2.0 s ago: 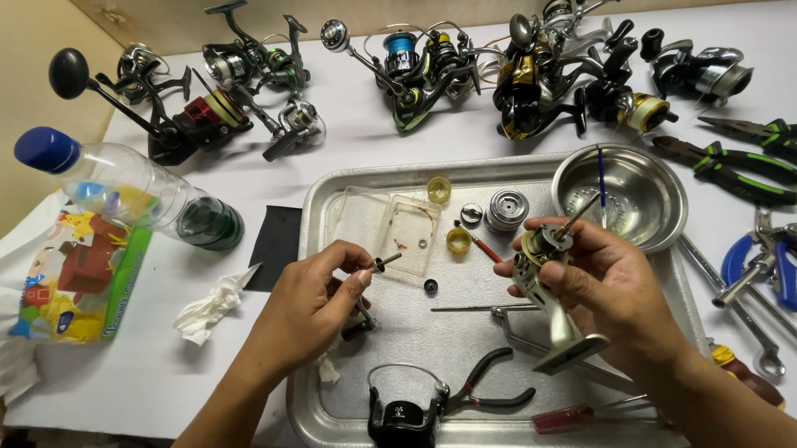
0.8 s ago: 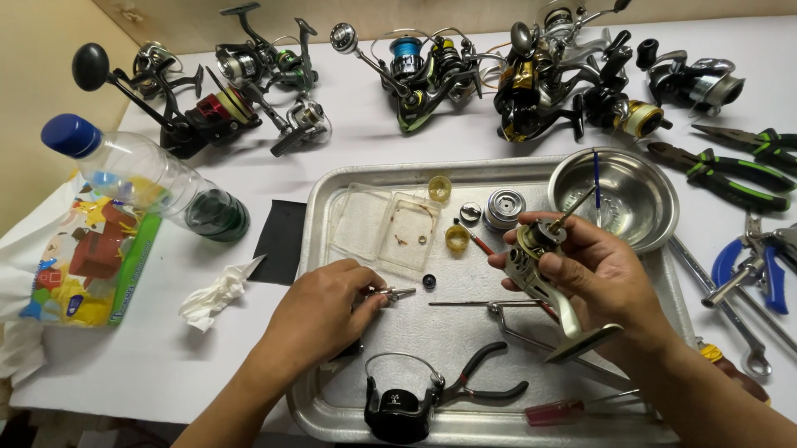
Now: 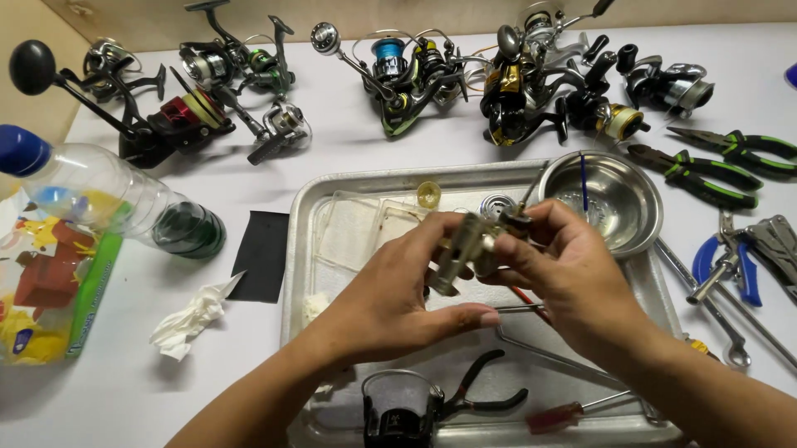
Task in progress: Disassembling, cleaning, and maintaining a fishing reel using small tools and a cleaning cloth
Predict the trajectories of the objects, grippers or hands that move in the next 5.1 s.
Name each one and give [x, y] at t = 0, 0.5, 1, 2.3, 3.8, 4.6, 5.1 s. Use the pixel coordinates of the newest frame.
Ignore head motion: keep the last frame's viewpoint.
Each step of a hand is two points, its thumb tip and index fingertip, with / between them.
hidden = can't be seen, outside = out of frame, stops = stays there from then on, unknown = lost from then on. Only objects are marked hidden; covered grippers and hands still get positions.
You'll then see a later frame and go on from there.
silver fishing reel body with shaft: [479, 246] [430, 238] [419, 234] [410, 247] [389, 226] [411, 240] [414, 242]
metal reel crank handle with black knob: [348, 321] [332, 325] stops
small blue-handled brush: [584, 189] [584, 189] [584, 189] [584, 189] [584, 189] [627, 167] [657, 178]
left hand: [496, 322]/[479, 234] [427, 262]/[439, 223] [408, 231]/[425, 218] [400, 230]/[417, 230] [387, 224]/[390, 212] [409, 244]/[404, 231] [414, 245]/[411, 231]
right hand: [502, 244]/[513, 232] [441, 278]/[467, 239] [448, 265]/[462, 230] [465, 287]/[475, 271] [622, 162]/[629, 152] [622, 151]/[624, 149] [655, 165]/[662, 160]

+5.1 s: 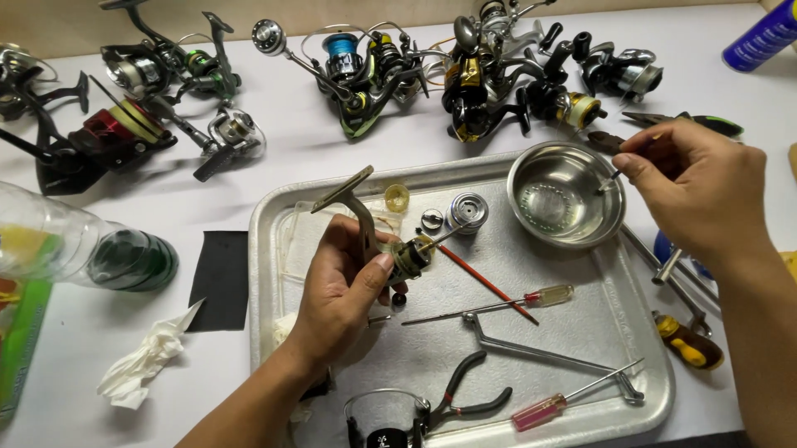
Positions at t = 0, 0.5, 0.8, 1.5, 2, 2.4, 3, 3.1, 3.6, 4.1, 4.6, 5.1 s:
silver fishing reel body with shaft: [386, 256] [386, 255] [387, 256] [390, 258] [402, 258] [415, 271] [420, 284] [419, 284] [421, 284] stops
small blue-handled brush: [621, 169] [623, 165] [620, 163] [614, 174] [679, 152] [598, 246] [532, 261] [525, 267] [505, 277] [489, 282] [491, 288] [515, 272]
left hand: [387, 260]/[382, 245] [387, 257]/[383, 244] [388, 258]/[382, 243] [392, 260]/[383, 248] [405, 274]/[397, 260] [409, 277]/[417, 266] [424, 286]/[420, 278] [426, 287]/[419, 278] [428, 289]/[421, 281] stops
right hand: [618, 156]/[625, 151] [629, 153]/[630, 148] [626, 158]/[618, 147] [613, 162]/[622, 152] [697, 129]/[705, 136] [632, 236]/[648, 216] [549, 259]/[570, 245] [543, 265]/[565, 252] [504, 283]/[524, 270] [491, 291]/[509, 278] [487, 303]/[503, 285] [523, 282]/[541, 265]

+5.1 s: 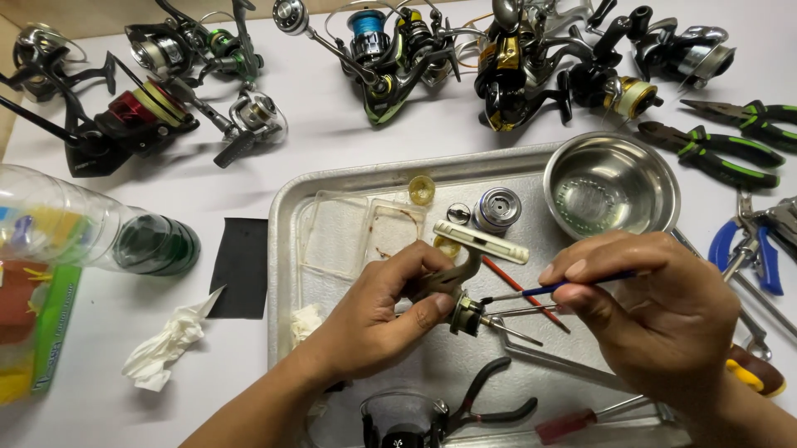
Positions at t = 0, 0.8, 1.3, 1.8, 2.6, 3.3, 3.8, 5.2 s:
silver fishing reel body with shaft: [452, 291] [436, 327] [438, 328] [438, 332] [427, 291] [433, 287] [438, 306] [450, 329]
small blue-handled brush: [554, 287] [544, 323] [545, 330] [530, 321] [692, 179] [645, 177] [650, 226] [525, 346]
left hand: [448, 300]/[448, 288] [441, 330]/[438, 307] [441, 328]/[439, 310] [442, 335]/[441, 314] [425, 292]/[425, 270] [434, 292]/[425, 271] [441, 311]/[427, 295] [458, 337]/[437, 325]
right hand: [561, 296]/[583, 279] [568, 335]/[577, 318] [562, 344]/[574, 329] [544, 325]/[552, 309] [740, 160]/[737, 152] [650, 174]/[640, 159] [671, 236]/[713, 216] [541, 353]/[544, 344]

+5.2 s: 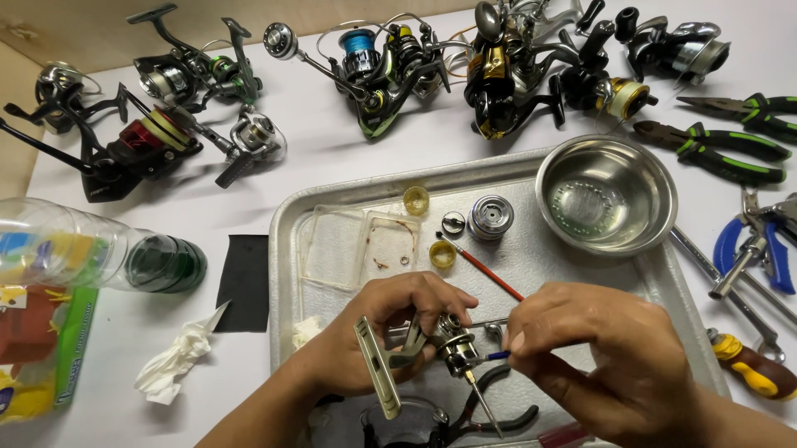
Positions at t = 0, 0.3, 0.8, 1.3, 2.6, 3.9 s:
silver fishing reel body with shaft: [433, 339] [434, 340] [436, 341] [437, 336] [417, 280] [414, 279]
small blue-handled brush: [504, 355] [510, 350] [513, 347] [513, 347] [667, 187] [642, 185]
left hand: [440, 347]/[421, 335] [444, 350]/[425, 338] [437, 348]/[422, 336] [431, 339]/[419, 325] [402, 275]/[412, 265] [409, 314]/[409, 264]
right hand: [521, 361]/[522, 353] [531, 357]/[521, 344] [531, 353]/[528, 346] [532, 366]/[532, 357] [678, 165]/[702, 157] [647, 176]/[645, 163]

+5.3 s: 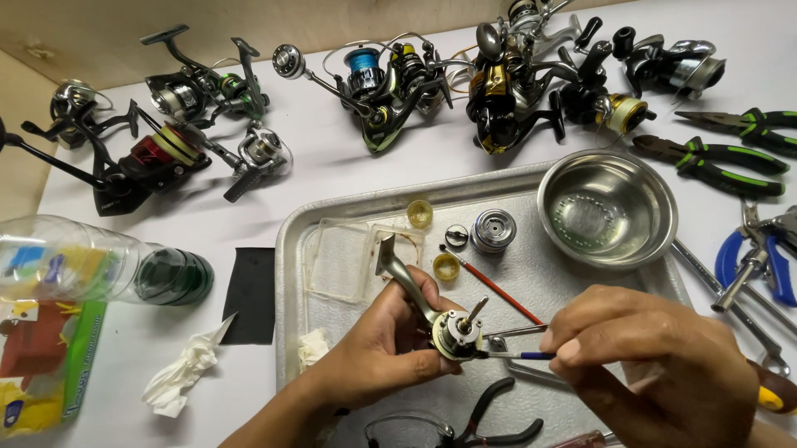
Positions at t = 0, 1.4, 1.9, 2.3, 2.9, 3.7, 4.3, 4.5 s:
silver fishing reel body with shaft: [445, 326] [442, 329] [445, 337] [455, 346] [462, 355] [448, 336] stops
small blue-handled brush: [542, 356] [558, 330] [537, 328] [558, 325] [553, 333] [514, 355] [512, 343] [517, 347]
left hand: [452, 365]/[437, 309] [435, 362]/[439, 315] [441, 372]/[438, 321] [453, 378]/[463, 332] [459, 384]/[466, 339] [467, 370]/[443, 324] [468, 374]/[443, 327] [471, 376]/[446, 327]
right hand: [555, 367]/[570, 354] [575, 341]/[593, 336] [546, 339]/[558, 325] [576, 328]/[589, 308] [568, 336]/[582, 315] [527, 361]/[532, 347] [531, 354]/[534, 341] [530, 355]/[538, 343]

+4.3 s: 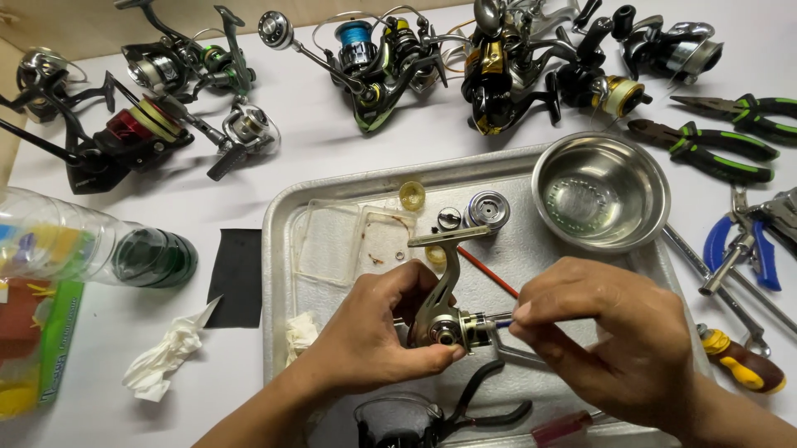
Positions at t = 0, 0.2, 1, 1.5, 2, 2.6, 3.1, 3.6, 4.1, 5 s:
silver fishing reel body with shaft: [441, 319] [442, 320] [446, 317] [376, 249] [242, 199] [286, 204] [359, 244] [429, 312] [431, 340] [438, 352]
small blue-handled brush: [507, 321] [512, 325] [555, 292] [621, 190] [621, 209] [622, 235] stops
crumpled white cleaning tissue: [300, 332] [300, 332] [300, 332] [300, 332] [300, 332] [335, 364] [386, 411] [611, 322] [452, 349] [464, 360]
left hand: [460, 355]/[434, 308] [462, 357]/[438, 309] [461, 353]/[452, 305] [389, 282]/[376, 234] [265, 224]/[234, 187] [324, 224]/[282, 192] [384, 279]/[355, 234] [433, 332]/[428, 297] [455, 357]/[444, 332] [463, 369]/[458, 343]
right hand: [524, 334]/[528, 320] [523, 334]/[532, 323] [565, 302]/[587, 285] [621, 184]/[642, 186] [459, 318]/[463, 293] [311, 354]/[327, 359] outside/[421, 429] [603, 297]/[590, 313] [475, 355]/[474, 343] [481, 362]/[484, 353]

